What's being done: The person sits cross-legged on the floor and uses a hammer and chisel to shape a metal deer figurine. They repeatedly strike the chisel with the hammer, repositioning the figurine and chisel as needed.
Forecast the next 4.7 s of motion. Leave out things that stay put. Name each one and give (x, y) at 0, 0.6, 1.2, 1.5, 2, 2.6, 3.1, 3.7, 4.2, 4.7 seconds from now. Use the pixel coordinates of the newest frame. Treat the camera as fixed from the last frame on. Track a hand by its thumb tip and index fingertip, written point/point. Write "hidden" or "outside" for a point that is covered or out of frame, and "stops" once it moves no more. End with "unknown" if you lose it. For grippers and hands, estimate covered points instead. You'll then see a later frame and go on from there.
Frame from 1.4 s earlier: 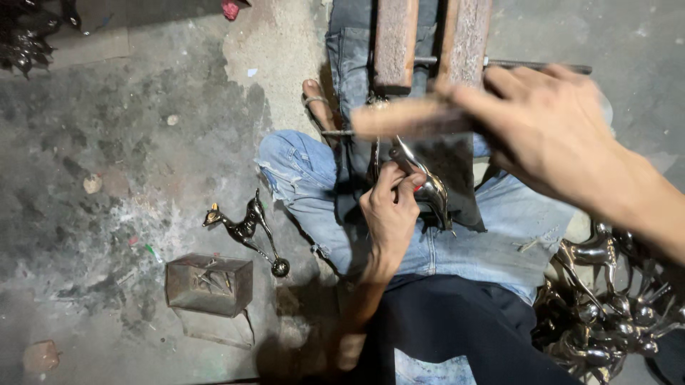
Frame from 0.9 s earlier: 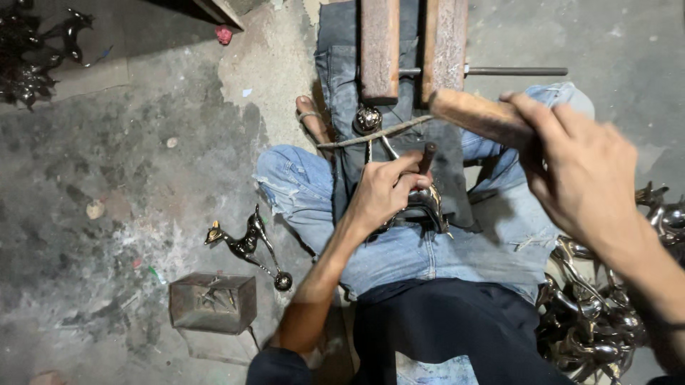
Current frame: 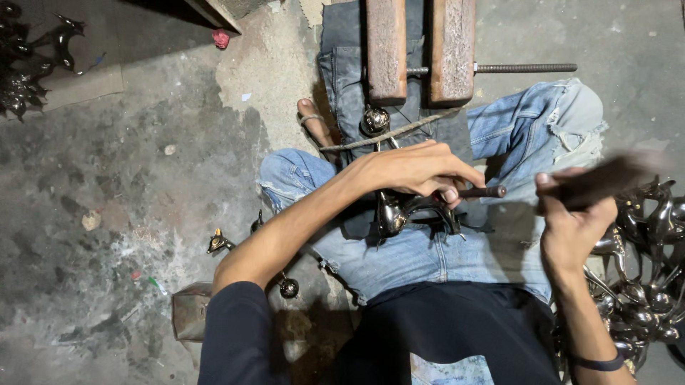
wooden mallet stick: (594, 184) (564, 207) (545, 212) (556, 188) (536, 136) (485, 121) (472, 108) (470, 123) (575, 157) (609, 123)
thin metal chisel: (474, 192) (476, 201) (471, 198) (471, 190) (459, 166) (437, 160) (414, 168) (399, 194) (438, 163) (456, 161)
left hand: (453, 193)/(481, 186) (451, 200)/(481, 199) (446, 196)/(475, 194) (444, 190)/(474, 182) (443, 181)/(459, 164) (425, 171)/(432, 152) (413, 175)/(417, 171) (411, 186)/(408, 186) (437, 175)/(441, 163) (442, 176)/(454, 159)
right hand: (540, 182)/(554, 181) (523, 188)/(535, 197) (530, 211)/(530, 200) (523, 185)/(531, 188) (529, 163)/(531, 141) (520, 139)/(485, 98) (500, 111)/(450, 88) (490, 115)/(433, 103) (529, 159)/(540, 157) (572, 113)/(604, 99)

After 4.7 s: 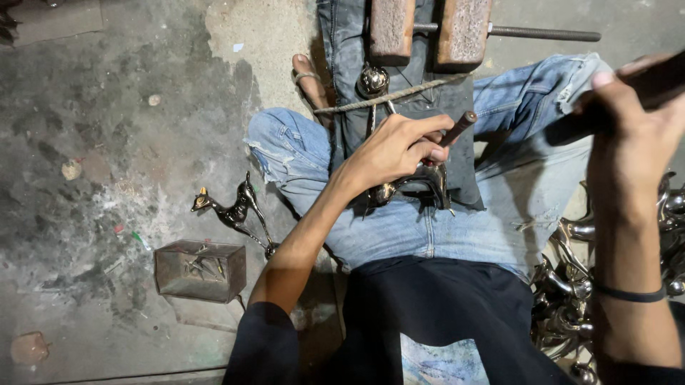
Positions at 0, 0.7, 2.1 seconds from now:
wooden mallet stick: (626, 98) (617, 80) (596, 108)
thin metal chisel: (455, 130) (456, 139) (412, 127)
left hand: (439, 146)/(453, 128) (439, 152)/(453, 131) (428, 143)/(419, 135)
right hand: (587, 84)/(625, 70) (551, 118)/(572, 86) (549, 134)/(556, 115)

